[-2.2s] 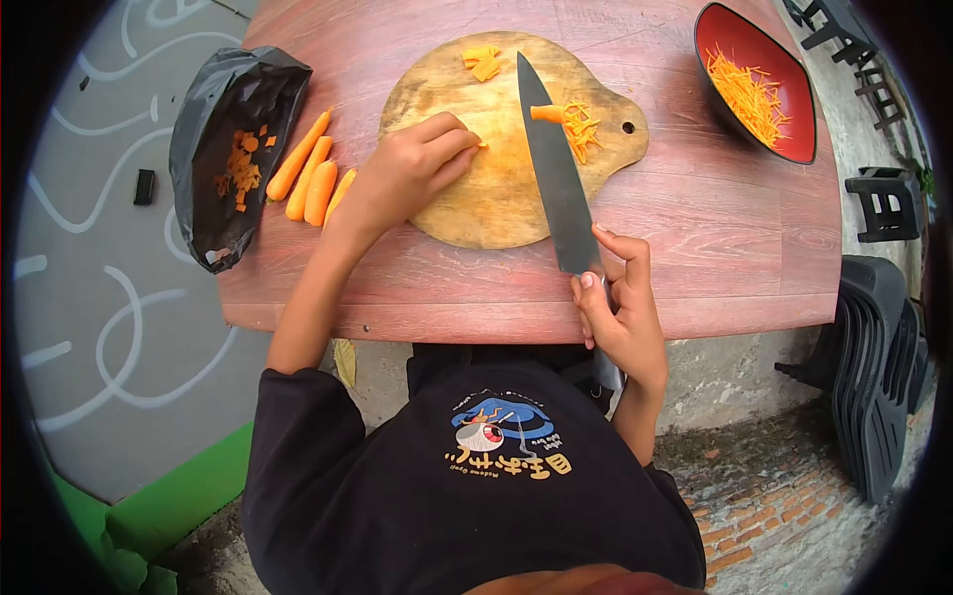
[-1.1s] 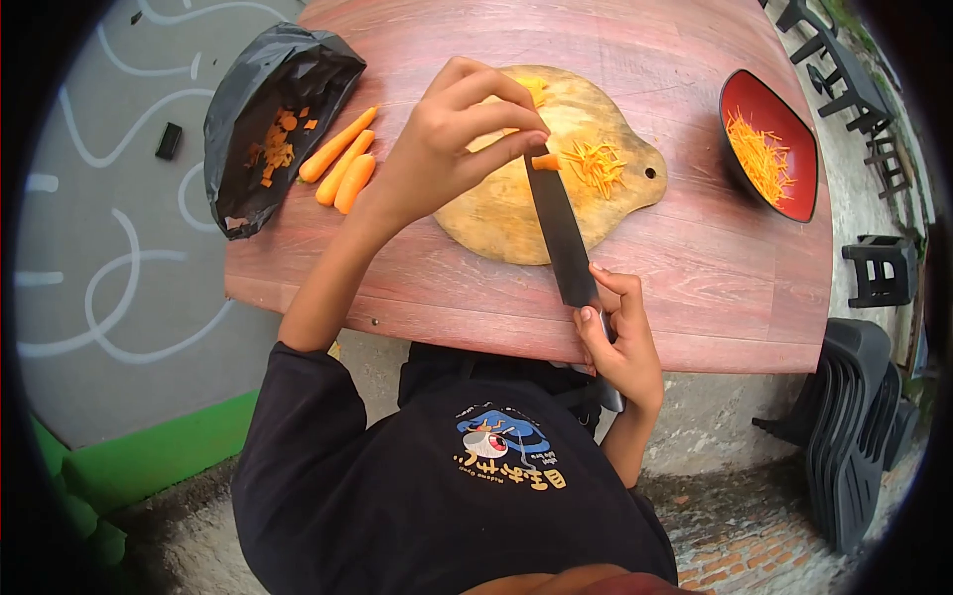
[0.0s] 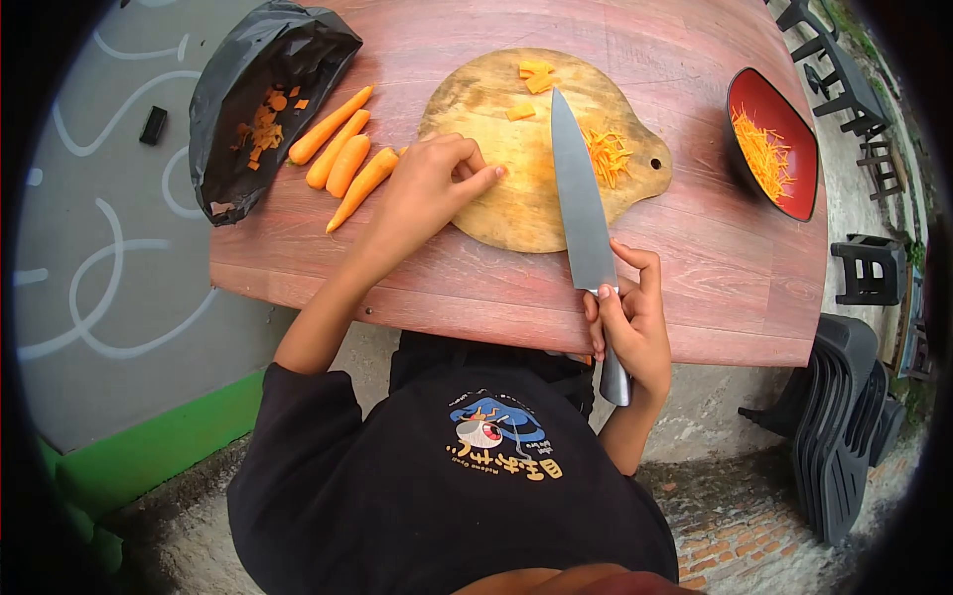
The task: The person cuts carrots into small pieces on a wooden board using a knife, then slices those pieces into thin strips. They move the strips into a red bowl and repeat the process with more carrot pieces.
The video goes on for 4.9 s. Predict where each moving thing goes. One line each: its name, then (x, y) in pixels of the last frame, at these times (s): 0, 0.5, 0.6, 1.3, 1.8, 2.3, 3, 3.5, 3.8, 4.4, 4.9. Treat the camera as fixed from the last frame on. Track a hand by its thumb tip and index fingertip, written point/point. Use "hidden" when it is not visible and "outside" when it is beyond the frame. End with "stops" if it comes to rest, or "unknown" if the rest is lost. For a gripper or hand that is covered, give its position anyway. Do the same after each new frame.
large steel chef's knife: (584, 252) (589, 249) (590, 248) (594, 244) (578, 237) (564, 246) (543, 236) (535, 213) (536, 210) (536, 210) (530, 194)
thick carrot piece: (513, 159) (489, 166) (498, 164) (508, 162) (533, 183) (539, 187) hidden hidden hidden hidden hidden
left hand: (491, 163)/(470, 171) (476, 165)/(511, 120) (486, 169)/(523, 126) (494, 145)/(497, 120) (521, 180)/(537, 146) (528, 191)/(541, 144) (523, 197)/(531, 144) (516, 205)/(525, 148) (516, 206)/(525, 150) (519, 207)/(527, 152) (519, 208)/(517, 155)

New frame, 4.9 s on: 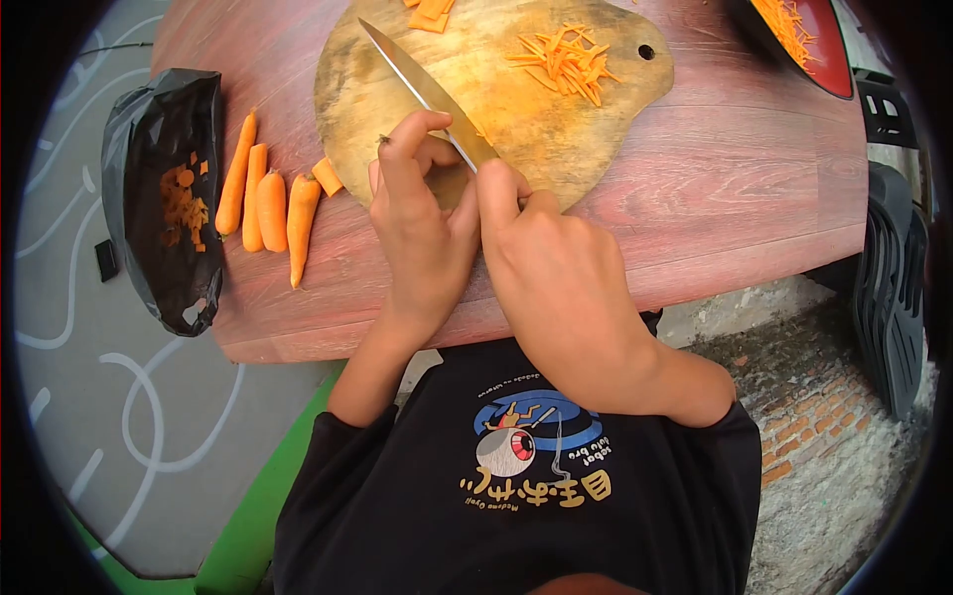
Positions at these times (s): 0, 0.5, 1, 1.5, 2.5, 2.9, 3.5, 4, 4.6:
large steel chef's knife: (484, 161) (470, 148) (471, 151) (471, 155) (482, 165) (486, 159) (485, 180) (498, 185) (482, 178)
left hand: (481, 177)/(442, 118) (482, 175)/(440, 123) (483, 176)/(437, 132) (483, 176)/(435, 134) (475, 164)/(436, 128) (471, 156)/(430, 130) (464, 156)/(422, 134) (462, 161)/(421, 138) (464, 163)/(429, 136)
right hand: (516, 222)/(519, 210) (501, 210)/(504, 196) (504, 214)/(507, 201) (508, 226)/(508, 211) (514, 235)/(511, 211) (509, 216)/(514, 190) (511, 231)/(518, 208) (518, 235)/(532, 214) (504, 228)/(517, 214)

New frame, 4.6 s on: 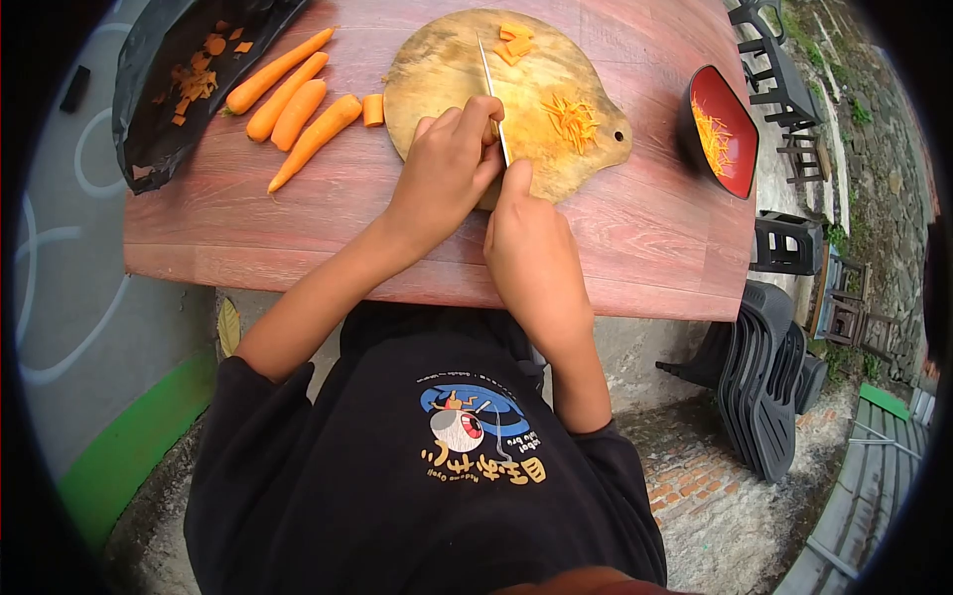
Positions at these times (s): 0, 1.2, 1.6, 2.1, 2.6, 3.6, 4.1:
large steel chef's knife: (506, 161) (642, 146) (694, 137) (685, 160) (674, 157) (668, 164) (668, 164)
thick carrot piece: hidden (513, 155) (513, 155) (513, 155) (513, 162) (499, 137) (495, 128)
small bunch of thin carrot strips: hidden (592, 140) (586, 120) (587, 123) hidden hidden hidden
left hand: (494, 148)/(496, 116) (630, 120)/(635, 124) (586, 121)/(593, 109) (584, 125)/(597, 120) (505, 159)/(547, 165) (497, 144)/(551, 120) (491, 126)/(538, 111)
right hand: (504, 201)/(518, 193) (631, 181)/(628, 163) (686, 152)/(686, 142) (677, 171)/(676, 161) (666, 164)/(666, 156) (658, 166)/(660, 158) (657, 168)/(660, 160)

